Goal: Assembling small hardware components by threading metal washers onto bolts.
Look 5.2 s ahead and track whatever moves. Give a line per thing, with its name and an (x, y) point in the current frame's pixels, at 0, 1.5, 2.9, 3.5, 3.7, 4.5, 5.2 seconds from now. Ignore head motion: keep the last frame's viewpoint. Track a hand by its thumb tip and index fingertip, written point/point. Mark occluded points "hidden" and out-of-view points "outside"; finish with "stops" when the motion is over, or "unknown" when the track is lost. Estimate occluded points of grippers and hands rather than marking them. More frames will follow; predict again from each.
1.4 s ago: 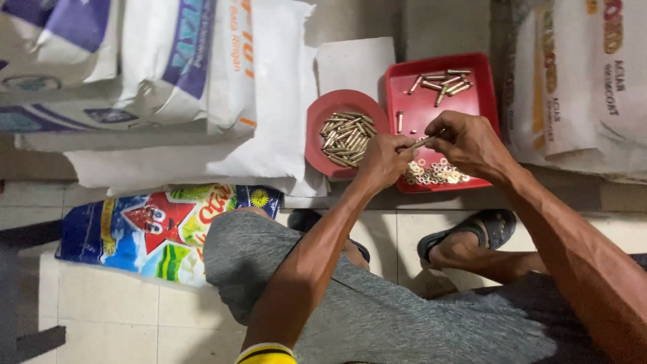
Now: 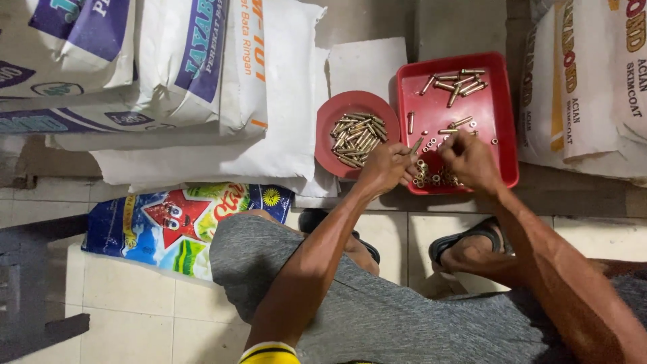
brass anchor bolt: (416, 147) (420, 141) (427, 153) (431, 155) (429, 156) (428, 146) (447, 133)
left hand: (416, 158)/(412, 153) (419, 151)/(420, 146) (420, 155)/(424, 156) (422, 163)/(428, 162) (423, 163)/(424, 159) (416, 167)/(413, 166) (398, 126)/(391, 123)
right hand: (440, 153)/(444, 150) (446, 174)/(443, 167) (439, 152)/(435, 144) (444, 153)/(440, 143) (443, 153)/(438, 144) (454, 131)/(447, 169) (441, 148)/(437, 149)

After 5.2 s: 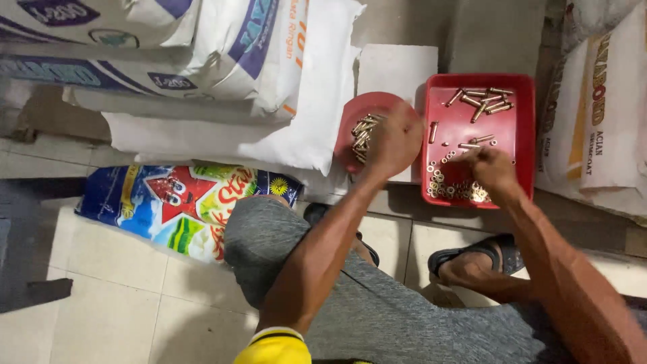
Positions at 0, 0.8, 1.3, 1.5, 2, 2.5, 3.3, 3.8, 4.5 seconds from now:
brass anchor bolt: hidden hidden (422, 136) (447, 157) (441, 151) (439, 159) (449, 175) (449, 156) (448, 162)
left hand: (426, 133)/(419, 129) (381, 101)/(380, 92) (421, 141)/(426, 132) (452, 169)/(457, 156) (440, 157)/(440, 164) (441, 171)/(441, 167) (447, 177)/(449, 174) (448, 168)/(447, 162) (448, 172)/(448, 165)
right hand: (460, 161)/(457, 162) (408, 146)/(414, 145) (434, 138)/(434, 138) (460, 159)/(460, 155) (483, 187)/(481, 180) (469, 182)/(472, 175) (458, 178)/(461, 169) (467, 197)/(464, 184) (465, 192)/(460, 184)

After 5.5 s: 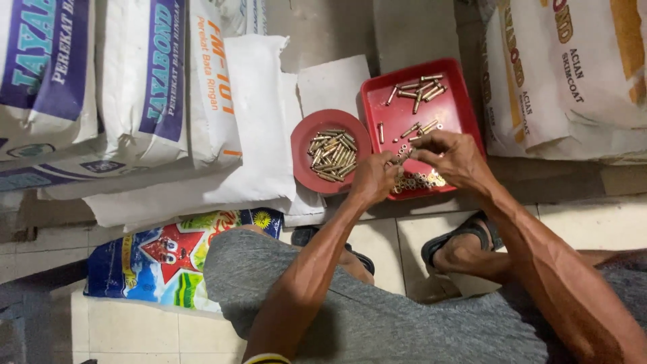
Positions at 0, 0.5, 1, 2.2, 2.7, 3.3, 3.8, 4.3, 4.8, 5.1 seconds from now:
left hand: (402, 169)/(406, 162) (403, 175)/(403, 172) (397, 175)/(397, 175) (355, 146)/(345, 128) (311, 129)/(306, 115) (332, 130)/(329, 119) (397, 153)/(401, 144) (395, 156)/(396, 151) (388, 163)/(384, 156) (391, 166)/(391, 160)
right hand: (414, 153)/(411, 145) (411, 160)/(409, 153) (410, 154)/(417, 169) (425, 136)/(424, 137) (358, 171)/(352, 160) (369, 173)/(369, 174) (405, 146)/(402, 143) (420, 171)/(415, 167) (414, 182)/(412, 172) (418, 163)/(416, 157)

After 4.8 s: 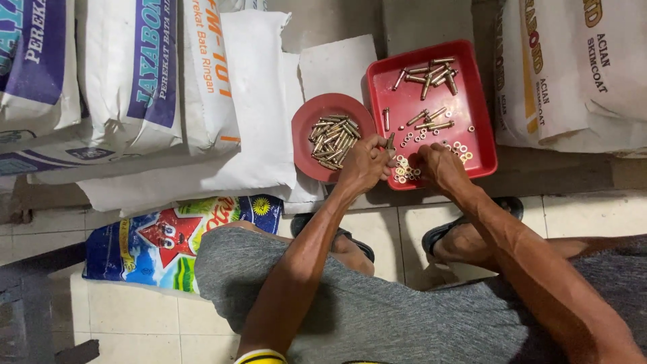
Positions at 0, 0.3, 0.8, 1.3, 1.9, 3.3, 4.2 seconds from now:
brass anchor bolt: (390, 143) (396, 145) (404, 147) (402, 148) (400, 139) (417, 142) (416, 141)
left hand: (393, 154)/(390, 145) (397, 157)/(397, 150) (401, 161)/(401, 152) (404, 163)/(404, 158) (395, 155)/(395, 146) (410, 158)/(413, 148) (402, 156)/(405, 150)
right hand: (418, 173)/(417, 161) (424, 154)/(422, 147) (412, 144)/(409, 134) (405, 143)/(409, 128) (415, 167)/(418, 162) (423, 139)/(417, 134) (424, 130)/(427, 150)

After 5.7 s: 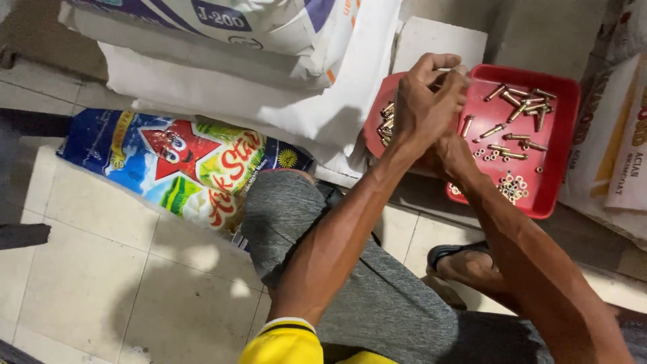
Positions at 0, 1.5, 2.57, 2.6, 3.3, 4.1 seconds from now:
brass anchor bolt: hidden (469, 154) (489, 149) (490, 149) (503, 164) (501, 161)
left hand: (463, 70)/(457, 62) (471, 163)/(464, 156) (488, 162)/(487, 155) (487, 161)/(485, 153) (494, 167)/(500, 161) (496, 166)/(494, 163)
right hand: (435, 141)/(441, 153) (475, 174)/(473, 171) (490, 182)/(494, 176) (485, 187)/(488, 181) (518, 164)/(523, 154) (568, 144)/(531, 174)

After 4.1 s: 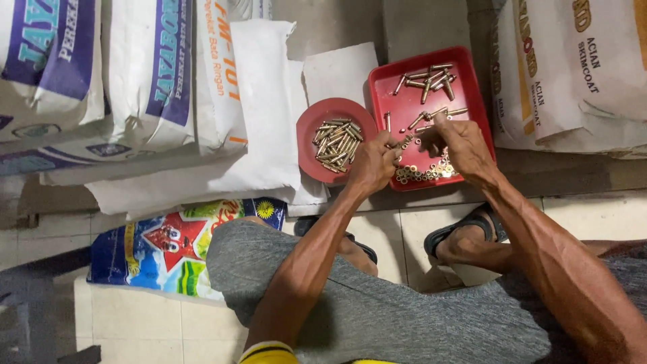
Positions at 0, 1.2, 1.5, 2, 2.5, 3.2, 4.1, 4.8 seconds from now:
brass anchor bolt: hidden hidden hidden hidden hidden (402, 152) (389, 144) (400, 147)
left hand: (398, 150)/(398, 148) (294, 98)/(295, 89) (298, 98)/(298, 89) (310, 104)/(312, 97) (322, 109)/(323, 106) (411, 170)/(412, 150) (392, 155)/(388, 149) (399, 159)/(398, 154)
right hand: (429, 112)/(421, 147) (387, 126)/(383, 117) (349, 156)/(350, 148) (353, 162)/(353, 159) (355, 154)/(354, 148) (410, 143)/(412, 133) (410, 180)/(410, 172) (410, 134)/(415, 130)

